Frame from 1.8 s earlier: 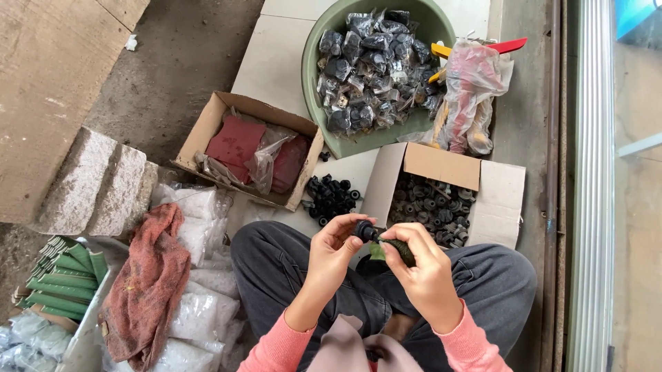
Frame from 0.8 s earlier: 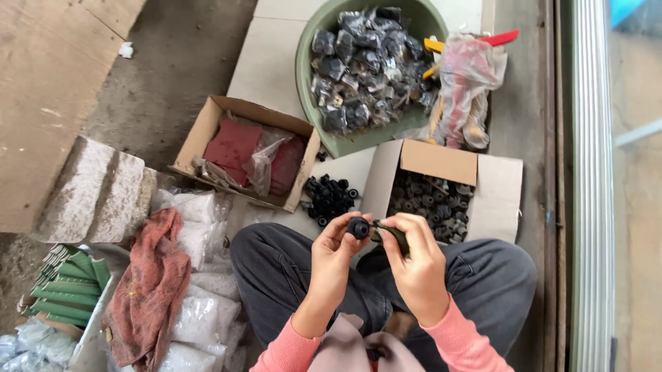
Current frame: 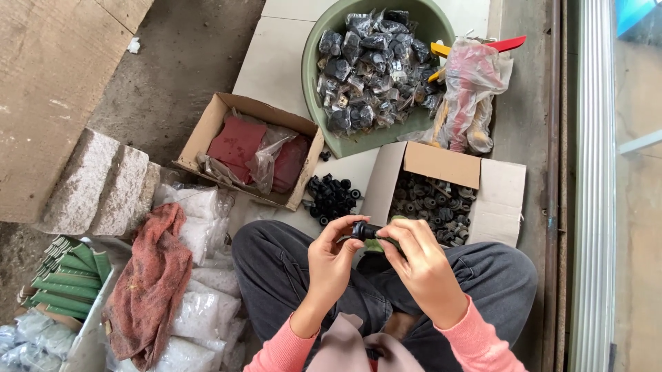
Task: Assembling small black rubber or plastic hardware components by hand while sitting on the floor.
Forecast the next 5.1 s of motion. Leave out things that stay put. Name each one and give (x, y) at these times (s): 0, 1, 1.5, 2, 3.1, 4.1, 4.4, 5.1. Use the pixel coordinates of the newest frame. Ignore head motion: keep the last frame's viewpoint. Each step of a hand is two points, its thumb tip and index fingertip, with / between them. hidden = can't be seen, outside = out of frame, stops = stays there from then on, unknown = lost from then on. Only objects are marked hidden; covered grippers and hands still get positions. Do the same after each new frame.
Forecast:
small black rubber bushing: (361, 230) (365, 228) (362, 229) (371, 235) (367, 245) (370, 247) (366, 247) (366, 251)
black wiping cloth: (390, 238) (394, 241) (404, 223) (382, 228) (378, 249) (388, 250) (383, 254) (379, 256)
left hand: (363, 235)/(362, 220) (365, 234)/(365, 219) (357, 229)/(363, 212) (371, 241)/(370, 225) (365, 249)/(372, 232) (366, 252)/(370, 240) (367, 246)/(359, 250) (360, 227)/(346, 255)
right hand: (382, 242)/(382, 233) (385, 236)/(385, 229) (400, 229)/(399, 219) (394, 241)/(397, 232) (386, 254)/(384, 247) (398, 244)/(397, 238) (393, 248)/(391, 244) (391, 252)/(384, 247)

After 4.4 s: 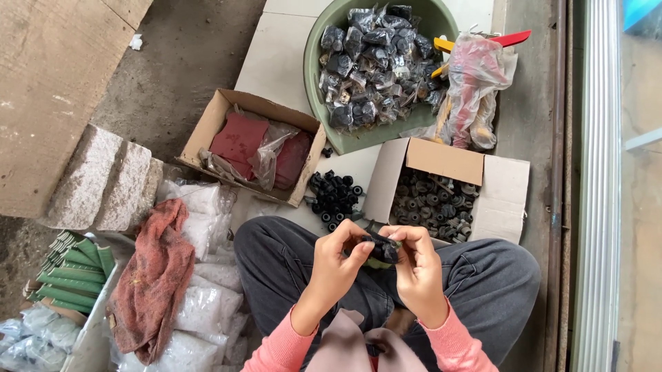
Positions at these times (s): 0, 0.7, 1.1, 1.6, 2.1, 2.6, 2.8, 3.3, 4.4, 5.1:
black wiping cloth: (386, 250) (382, 252) (375, 248) (387, 243) (392, 243) (394, 243) (392, 242) (379, 238) (359, 238) (366, 220)
left hand: (370, 242)/(362, 246) (363, 223)/(349, 250) (366, 226)/(350, 248) (370, 226)/(362, 247) (383, 246)/(386, 231) (366, 239)/(370, 246) (367, 238)/(372, 233) (365, 242)/(364, 231) (345, 227)/(341, 215) (352, 209)/(353, 204)
right hand: (396, 244)/(394, 240) (394, 248)/(387, 243) (392, 256)/(377, 258) (393, 241)/(392, 229) (398, 240)/(393, 231) (402, 237)/(397, 231) (405, 240)/(404, 232) (386, 240)/(390, 237) (372, 243)/(362, 224) (355, 228)/(356, 223)

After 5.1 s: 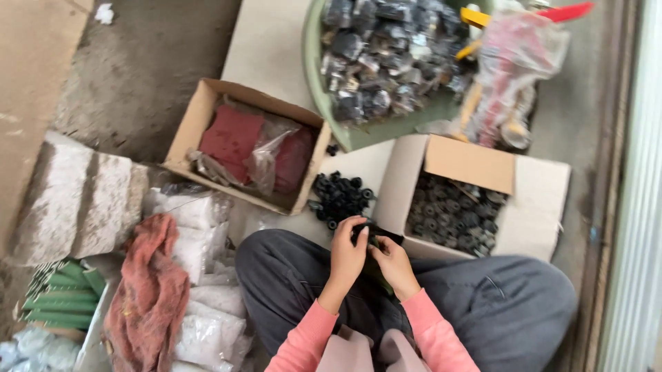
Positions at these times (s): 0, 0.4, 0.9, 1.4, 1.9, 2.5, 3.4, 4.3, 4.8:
black wiping cloth: (381, 238) (390, 247) (402, 260) (417, 275) (396, 294) (404, 293) (402, 289) (424, 312) (412, 355)
dusty gray-black rubber bushing: hidden hidden hidden (398, 263) (384, 280) (391, 281) (391, 285) (412, 315) (399, 330)
left hand: (366, 228)/(366, 221) (429, 228)/(421, 226) (426, 229)/(424, 222) (394, 268)/(388, 262) (384, 290)/(380, 272) (388, 290)/(388, 273) (384, 290)/(386, 277) (405, 326)/(407, 307) (397, 349)/(407, 307)
right hand: (368, 245)/(368, 237) (391, 261)/(389, 252) (400, 252)/(402, 245) (436, 262)/(422, 251) (401, 281)/(396, 273) (405, 291)/(404, 277) (407, 290)/(407, 281) (433, 298)/(419, 293) (424, 350)/(410, 345)

